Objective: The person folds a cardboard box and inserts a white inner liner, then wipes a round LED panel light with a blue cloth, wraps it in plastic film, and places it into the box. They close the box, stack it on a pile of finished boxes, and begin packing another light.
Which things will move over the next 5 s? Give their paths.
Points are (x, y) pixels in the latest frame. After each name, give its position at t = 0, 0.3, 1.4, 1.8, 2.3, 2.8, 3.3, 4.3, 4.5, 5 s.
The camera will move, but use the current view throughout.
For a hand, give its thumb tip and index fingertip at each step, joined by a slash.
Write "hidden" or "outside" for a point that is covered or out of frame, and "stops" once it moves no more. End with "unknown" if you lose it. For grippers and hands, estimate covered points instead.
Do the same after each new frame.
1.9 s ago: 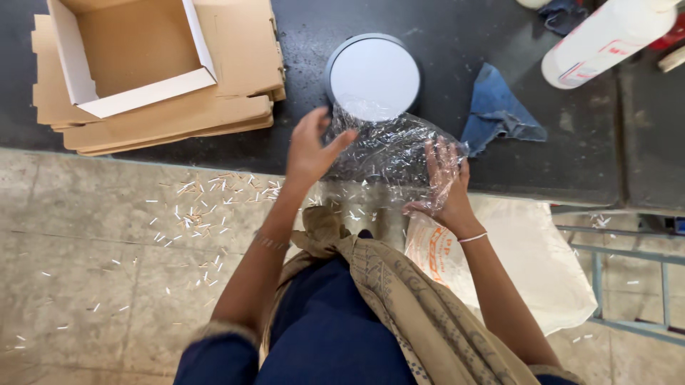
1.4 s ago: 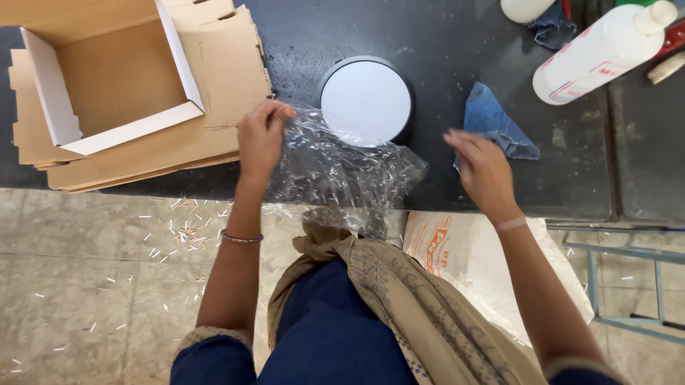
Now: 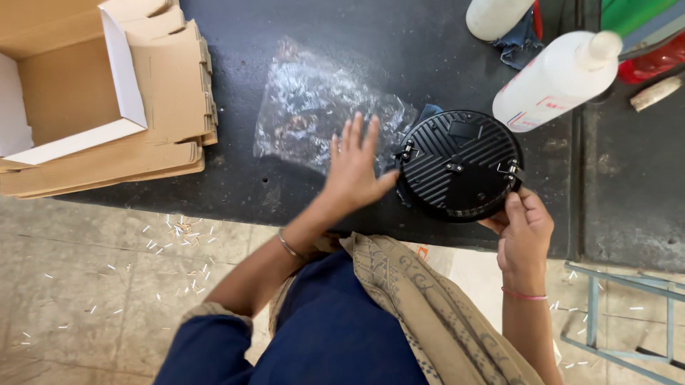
round LED panel light: (459, 165) (455, 171) (357, 156) (326, 133) (307, 133) (321, 130) (323, 174) (306, 180) (299, 184) (297, 186)
clear plastic bag: (326, 109) (323, 123) (325, 131) (321, 134) (323, 133) (334, 129) (329, 145) (308, 159) (299, 166) (303, 176)
left hand: (389, 161)/(361, 109) (370, 167)/(360, 125) (391, 168)/(389, 141) (382, 178)/(383, 149) (387, 201)/(375, 151) (367, 161)/(373, 145) (284, 109)/(302, 121) (243, 102)/(255, 101) (247, 114)/(255, 106) (282, 140)/(286, 132)
right hand: (514, 194)/(504, 187) (507, 198)/(497, 190) (398, 176)/(396, 165) (367, 167)/(365, 154) (391, 151)/(388, 150) (436, 165)/(438, 165) (389, 111)/(368, 117) (326, 144)/(313, 138) (312, 144)/(303, 140) (314, 142)/(308, 139)

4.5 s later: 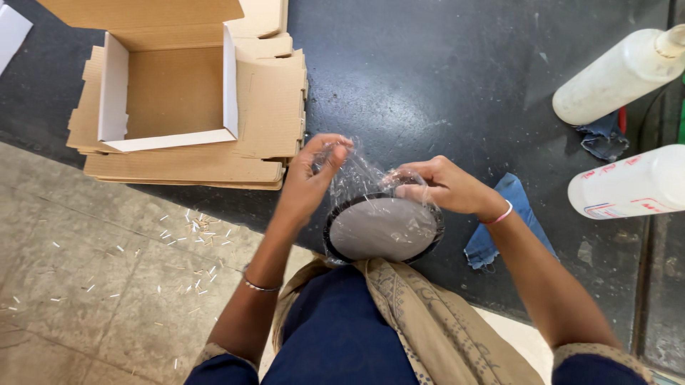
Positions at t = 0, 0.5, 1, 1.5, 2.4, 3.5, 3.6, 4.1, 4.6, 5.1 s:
round LED panel light: (383, 229) (380, 230) (395, 235) (382, 232) (381, 232) (384, 221) (384, 217) (324, 91) (200, 76) (213, 92)
clear plastic bag: (380, 209) (380, 219) (398, 221) (387, 218) (381, 226) (382, 221) (382, 218) (321, 90) (200, 76) (212, 90)
white cardboard box: (171, 90) (171, 90) (171, 90) (171, 90) (171, 90) (171, 90) (171, 90) (171, 90) (202, 89) (210, 86)
left hand: (347, 152)/(350, 144) (373, 183)/(376, 175) (404, 227)/(392, 179) (402, 184)/(411, 140) (391, 180)/(384, 172) (387, 176)/(373, 181) (378, 158)/(373, 168) (153, 163)/(171, 152) (165, 125)/(152, 100) (175, 101)/(165, 76)
right hand: (398, 191)/(385, 184) (394, 188)/(387, 182) (399, 188)/(393, 187) (404, 189)/(395, 189) (399, 190)/(392, 188) (395, 189)/(393, 171) (398, 182)/(396, 167) (358, 82)/(370, 73) (204, 107)/(191, 98) (250, 79)/(247, 69)

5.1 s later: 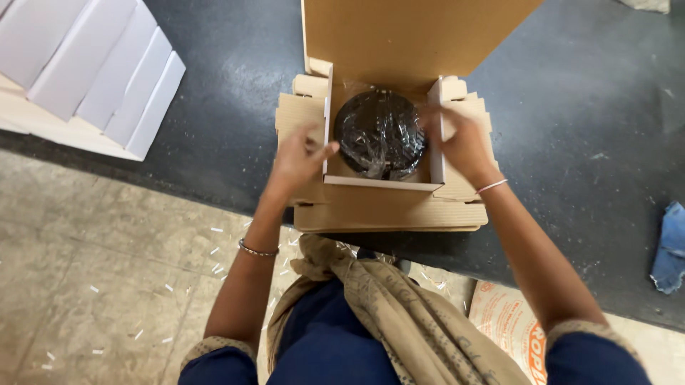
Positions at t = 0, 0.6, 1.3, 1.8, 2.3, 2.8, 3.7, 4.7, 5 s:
white cardboard box: (383, 128) (385, 129) (385, 137) (390, 129) (410, 71) (413, 64) (418, 68) (423, 59) (420, 61)
left hand: (332, 142)/(313, 116) outside/(333, 10) (337, 186)/(337, 141) (338, 176)/(332, 125) (348, 42)/(332, 23) outside (357, 10)/outside (343, 66)/(340, 64) (315, 84)/(311, 82)
right hand: (432, 121)/(433, 113) (484, 29)/(500, 14) (449, 181)/(437, 146) (454, 177)/(454, 138) (498, 65)/(511, 37) (517, 19)/(517, 10) (511, 56)/(519, 34) (500, 77)/(514, 58) (498, 76)/(514, 58)

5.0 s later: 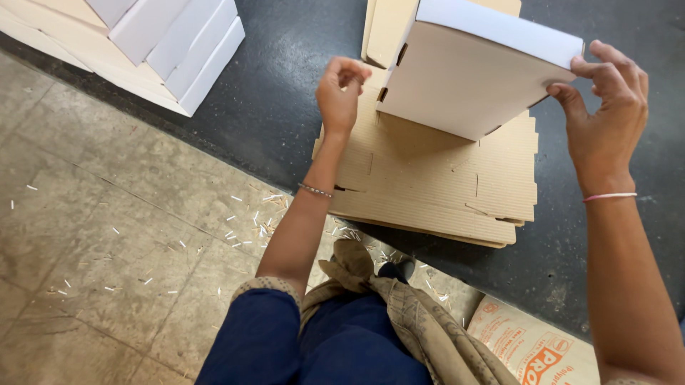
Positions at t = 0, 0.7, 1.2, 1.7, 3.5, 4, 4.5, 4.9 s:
white cardboard box: (476, 66) (463, 79) (467, 80) (409, 150) outside outside hidden hidden
small cardboard scrap: hidden (354, 88) (190, 128) stops
left hand: (366, 72)/(362, 69) (342, 77)/(345, 81) (358, 131)/(321, 109) (386, 173)/(357, 163) unknown
right hand: (553, 95)/(574, 79) (547, 91)/(567, 75) (572, 86)/(568, 85) (479, 179)/(476, 156) outside outside unknown

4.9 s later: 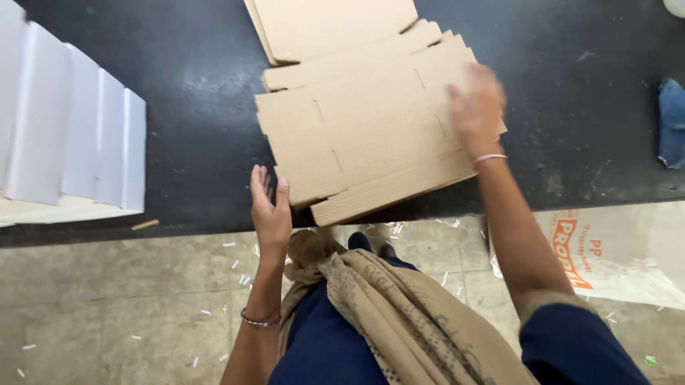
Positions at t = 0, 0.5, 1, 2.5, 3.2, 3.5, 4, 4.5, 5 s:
stack of flat cardboard blanks: (375, 118) (404, 134) (392, 135) (397, 132) stops
foldable cardboard box blank: (375, 112) (375, 125) (369, 123) (386, 120) (402, 115) (391, 114) (389, 126) (396, 117) (383, 132)
left hand: (280, 175)/(255, 158) (277, 175)/(258, 155) (265, 159)/(245, 141) (296, 169)/(265, 152) (320, 194)/(308, 181) (309, 179)/(304, 166) (407, 194)/(379, 161) (328, 79)/(315, 86) (349, 103)/(349, 80)
right hand: (444, 86)/(462, 67) (476, 135)/(493, 119) (412, 257)/(401, 225) (495, 143)/(524, 116) (511, 150)/(508, 138) (489, 152)/(490, 139) (397, 180)/(417, 147) (456, 71)/(442, 78) (415, 98)/(420, 76)

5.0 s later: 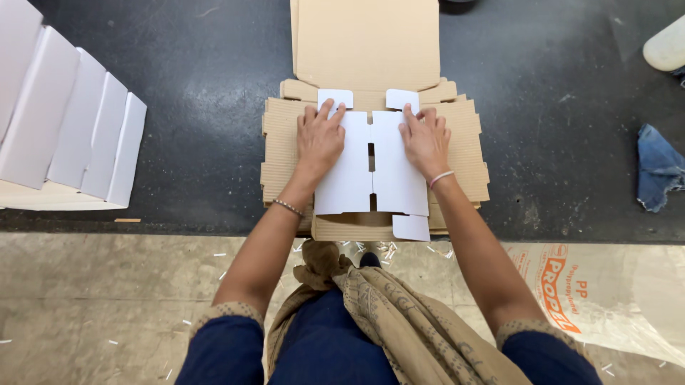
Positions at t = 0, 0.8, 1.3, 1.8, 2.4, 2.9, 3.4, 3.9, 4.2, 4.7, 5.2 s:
foldable cardboard box blank: (371, 155) (374, 154) (382, 157) (379, 152) (383, 148) (385, 138) (388, 138) (383, 145) (383, 144) (385, 149) (392, 149)
left hand: (338, 125)/(340, 104) (254, 119)/(268, 115) (337, 247)/(332, 227) (354, 243)/(352, 223) (344, 216)/(336, 192) (281, 81)/(286, 79) (327, 58)/(336, 70) (307, 70)/(331, 86) (314, 83)/(313, 77) (331, 117)/(320, 100) (354, 124)/(316, 95)
right hand: (401, 126)/(408, 106) (507, 121)/(469, 125) (403, 241)/(405, 231) (377, 239)/(391, 217) (386, 235)/(379, 220) (401, 204)/(393, 201) (400, 206)/(391, 202) (396, 204)/(387, 201) (396, 205)/(387, 199) (366, 213)/(348, 201) (369, 214)/(376, 212)

